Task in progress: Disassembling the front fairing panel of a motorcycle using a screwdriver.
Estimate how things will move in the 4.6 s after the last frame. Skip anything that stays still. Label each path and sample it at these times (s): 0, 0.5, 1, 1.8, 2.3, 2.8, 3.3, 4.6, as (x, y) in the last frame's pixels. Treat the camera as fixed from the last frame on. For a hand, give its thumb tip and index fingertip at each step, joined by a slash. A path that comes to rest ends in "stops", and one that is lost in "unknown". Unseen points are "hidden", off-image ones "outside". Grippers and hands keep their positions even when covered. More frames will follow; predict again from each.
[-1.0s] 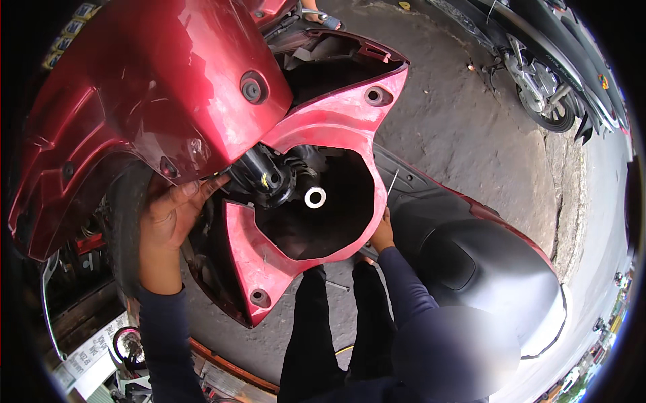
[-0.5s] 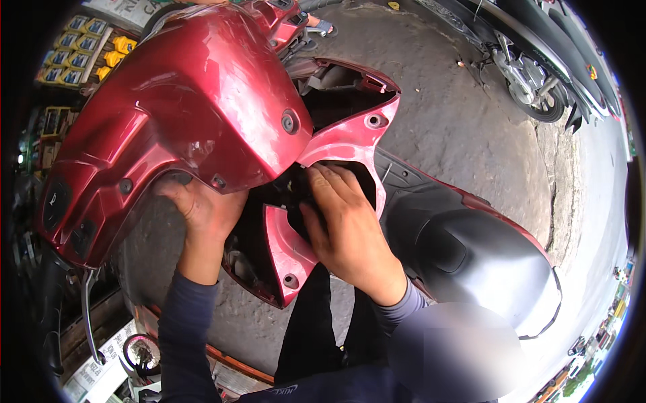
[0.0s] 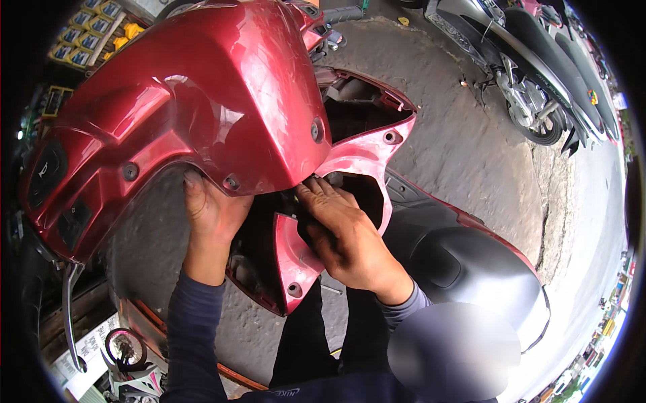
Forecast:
red handlebar assembly with cover: (202, 106) (204, 109) (189, 127) (193, 123) (175, 114) (174, 98) (165, 89) (196, 130)
left hand: (180, 182)/(218, 123) (173, 196)/(214, 140) (144, 234)/(166, 171) (135, 241)/(153, 176) (132, 224)/(171, 170) (211, 206)/(217, 163) (192, 192)/(200, 150) (187, 194)/(215, 150)
right hand: (318, 231)/(301, 183) (365, 19)/(358, 35) (314, 43)/(296, 38) (294, 46)/(282, 49) (306, 34)/(295, 40) (297, 273)/(287, 225) (283, 302)/(274, 283) (301, 13)/(291, 51)

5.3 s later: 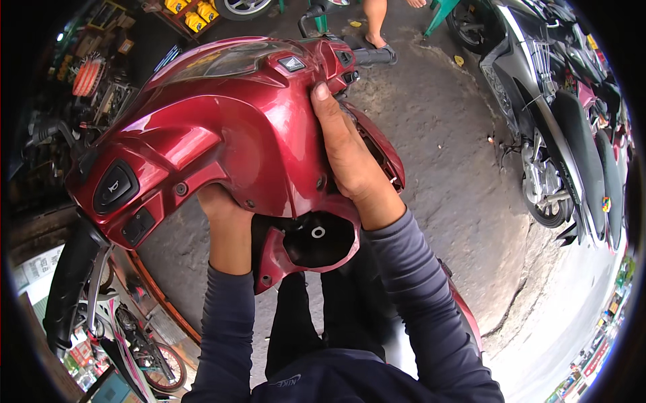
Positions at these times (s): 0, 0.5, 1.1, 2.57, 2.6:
red handlebar assembly with cover: (232, 126) (231, 122) (239, 107) (240, 63) (246, 59)
left hand: (190, 157)/(215, 127) (188, 145)/(215, 116) (204, 132)/(227, 106) (238, 113)/(255, 107) (240, 113)/(256, 107)
right hand: (319, 84)/(298, 87) (323, 77)/(291, 83) (318, 87)/(312, 102) (332, 197)/(320, 183) (333, 200)/(319, 186)

